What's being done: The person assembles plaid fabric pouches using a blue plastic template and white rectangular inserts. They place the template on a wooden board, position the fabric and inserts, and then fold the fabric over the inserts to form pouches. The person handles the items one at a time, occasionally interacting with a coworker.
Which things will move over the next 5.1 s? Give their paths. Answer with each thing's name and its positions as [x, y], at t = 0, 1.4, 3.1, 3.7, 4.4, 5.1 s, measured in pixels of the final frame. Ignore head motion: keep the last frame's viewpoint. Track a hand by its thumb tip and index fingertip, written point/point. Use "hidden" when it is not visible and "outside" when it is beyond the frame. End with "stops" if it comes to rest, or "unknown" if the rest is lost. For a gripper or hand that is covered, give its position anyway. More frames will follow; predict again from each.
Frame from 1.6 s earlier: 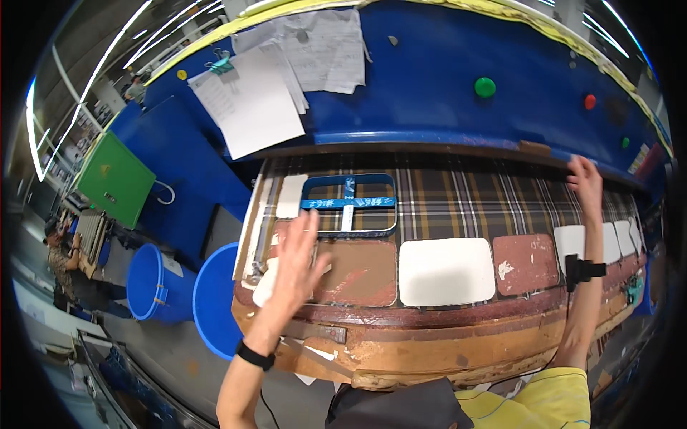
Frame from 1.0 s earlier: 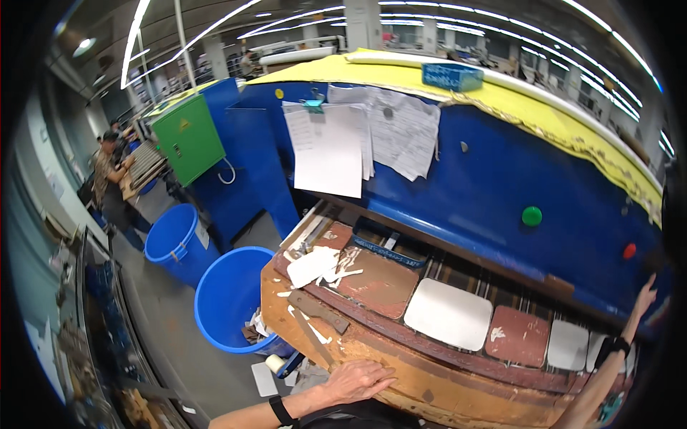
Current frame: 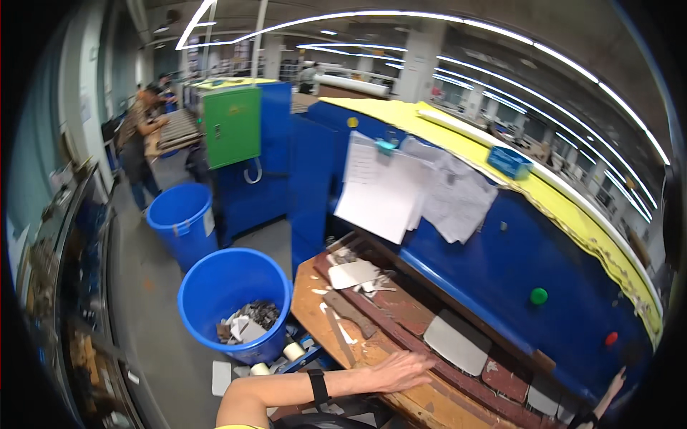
left hand: [424, 378]/[428, 361] [419, 402]/[426, 371] [136, 413]/[130, 408] [85, 396]/[95, 400] unknown

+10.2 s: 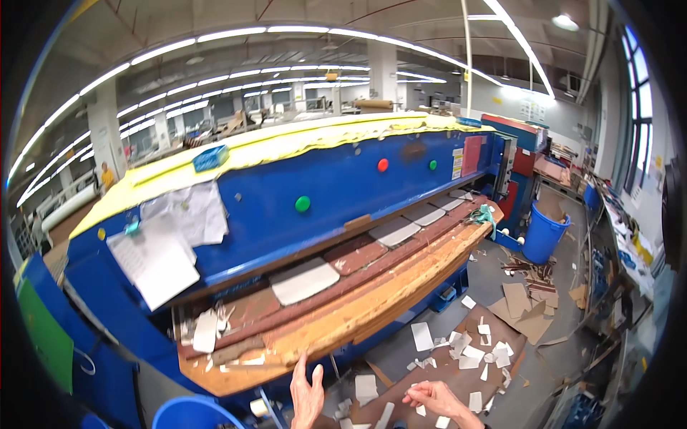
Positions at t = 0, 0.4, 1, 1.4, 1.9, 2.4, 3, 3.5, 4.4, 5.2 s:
large blue cutting die: [238, 290] [238, 290] [238, 290] [238, 290] [238, 290] [237, 289] [234, 289] [247, 249] [292, 274] [289, 275]
cut plaid fabric piece: hidden hidden hidden hidden hidden hidden [241, 313] [229, 324] [226, 309] [226, 309]
wooden sliding press board: [343, 292] [348, 287] [339, 295] [326, 305] stops
left hand: [319, 368]/[305, 354] [306, 353]/[298, 346] [305, 346]/[299, 345] [313, 349]/[307, 349] [215, 316]/[212, 320] [210, 312]/[219, 321] [230, 309]/[214, 313] [206, 330]/[188, 321] [265, 299]/[251, 279] [279, 302]/[264, 281]
right hand: [410, 392]/[407, 395] [388, 307]/[390, 304] [376, 305]/[382, 308] [381, 307]/[386, 309] [273, 276]/[276, 277] [236, 303]/[240, 299] [229, 298]/[233, 294] [254, 258]/[261, 249] [296, 292]/[302, 285] [315, 262]/[316, 261]

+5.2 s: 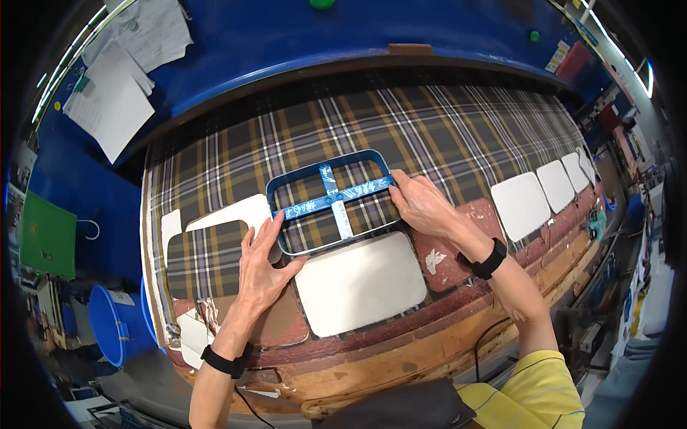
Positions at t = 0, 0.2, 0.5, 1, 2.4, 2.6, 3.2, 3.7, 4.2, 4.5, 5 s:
large blue cutting die: [333, 199] [332, 200] [331, 204] [333, 206] [330, 212] [333, 212] [332, 213] [334, 212] [340, 212] [332, 212] [333, 213]
left hand: [302, 261]/[280, 212] [299, 261]/[278, 213] [302, 263]/[278, 216] [299, 264]/[276, 216] [295, 270]/[245, 219] [299, 272]/[249, 219] [299, 274]/[250, 220] [303, 272]/[251, 221] [307, 273]/[257, 219] [302, 274]/[250, 223] [300, 271]/[248, 220]
right hand: [394, 190]/[395, 184] [391, 192]/[394, 184] [384, 238]/[397, 213] [388, 235]/[400, 176] [391, 242]/[401, 184] stops

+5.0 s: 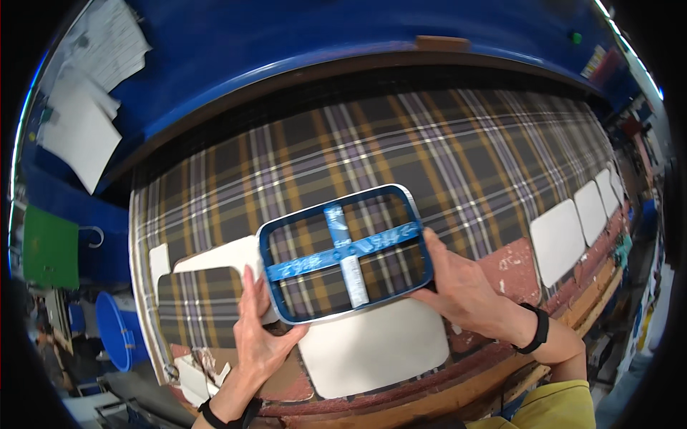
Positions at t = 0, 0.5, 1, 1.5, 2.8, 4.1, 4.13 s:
large blue cutting die: [343, 253] [347, 253] [345, 251] [348, 252] [344, 253] [354, 213] [353, 211]
left hand: [304, 320]/[240, 266] [309, 323]/[261, 263] [296, 320]/[270, 267] [306, 321]/[275, 267] [297, 326]/[268, 271] [322, 278]/[293, 233] [322, 277]/[294, 233]
right hand: [411, 294]/[431, 228] [417, 292]/[429, 227] [412, 293]/[431, 229] [413, 290]/[432, 226] [408, 295]/[430, 232] [410, 257]/[420, 204] [410, 257]/[417, 204]

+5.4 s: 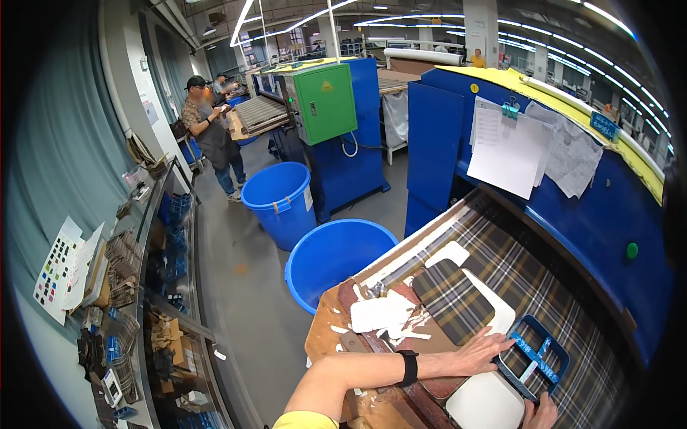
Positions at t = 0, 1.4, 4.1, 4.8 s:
large blue cutting die: [534, 359] [572, 330] stops
wooden sliding press board: [424, 395] [424, 395] [548, 418] [548, 422]
left hand: [489, 368]/[512, 337] outside/[475, 423] [504, 389]/[488, 384] [506, 392]/[491, 390]

